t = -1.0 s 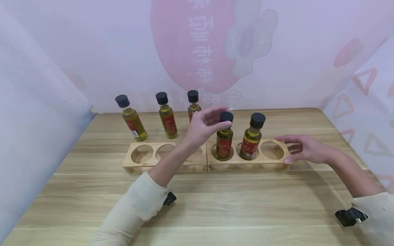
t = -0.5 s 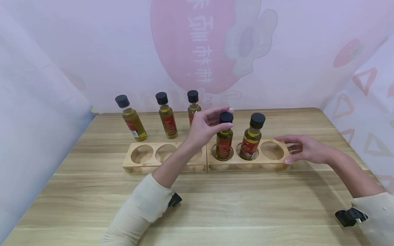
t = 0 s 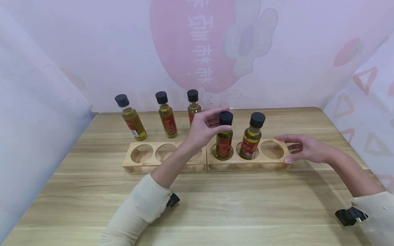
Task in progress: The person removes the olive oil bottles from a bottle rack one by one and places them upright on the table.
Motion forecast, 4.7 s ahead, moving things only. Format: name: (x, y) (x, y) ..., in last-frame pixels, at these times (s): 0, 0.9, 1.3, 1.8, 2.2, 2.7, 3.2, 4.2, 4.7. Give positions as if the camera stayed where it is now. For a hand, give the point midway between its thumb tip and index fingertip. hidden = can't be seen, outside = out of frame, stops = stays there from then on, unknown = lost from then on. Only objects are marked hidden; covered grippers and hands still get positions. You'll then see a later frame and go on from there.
olive oil bottle with red label: (224, 137) (225, 137) (226, 137) (227, 135) (228, 132) (230, 128) (231, 122) (230, 114) (229, 112)
left hand: (222, 117) (223, 118) (225, 117) (227, 113) (229, 107) (231, 102) (230, 97) (228, 88) (226, 85)

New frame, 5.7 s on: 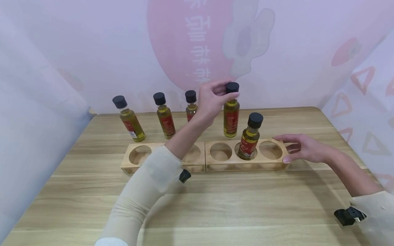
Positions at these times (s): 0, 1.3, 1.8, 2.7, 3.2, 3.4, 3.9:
olive oil bottle with red label: (231, 112) (223, 115) stops
left hand: (228, 88) (221, 93) (220, 94) (217, 96) (226, 109) (231, 113) (246, 121)

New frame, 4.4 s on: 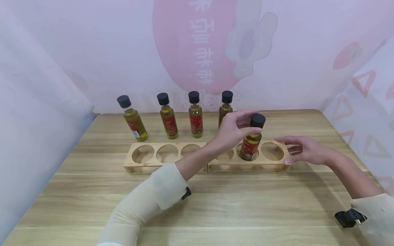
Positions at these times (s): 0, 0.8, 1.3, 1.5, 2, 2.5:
olive oil bottle with red label: (252, 139) (253, 139) (253, 139) (254, 139) (255, 135) (254, 130)
left hand: (253, 120) (253, 121) (254, 121) (255, 119) (255, 114) (255, 107)

